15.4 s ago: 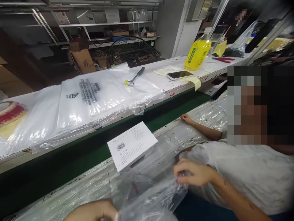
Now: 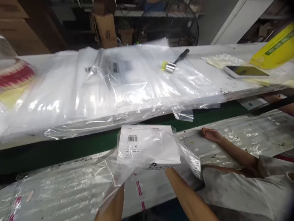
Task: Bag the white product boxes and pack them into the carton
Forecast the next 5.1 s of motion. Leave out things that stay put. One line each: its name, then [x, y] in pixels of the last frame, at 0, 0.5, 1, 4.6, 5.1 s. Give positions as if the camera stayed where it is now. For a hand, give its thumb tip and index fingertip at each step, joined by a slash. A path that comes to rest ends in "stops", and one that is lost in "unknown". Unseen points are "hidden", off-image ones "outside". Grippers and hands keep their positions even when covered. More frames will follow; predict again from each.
white product box: [148, 147] [126, 197] outside hidden hidden
clear plastic bag: [147, 158] [131, 186] outside hidden hidden
right hand: [205, 121]/[203, 132] [182, 136]/[174, 144] outside unknown

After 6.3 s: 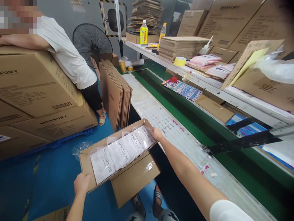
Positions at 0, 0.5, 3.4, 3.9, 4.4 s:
open brown cardboard carton: [122, 157] [128, 158] hidden hidden hidden
left hand: [87, 176]/[86, 179] outside unknown
right hand: [149, 132]/[151, 131] [154, 138]/[154, 139] unknown

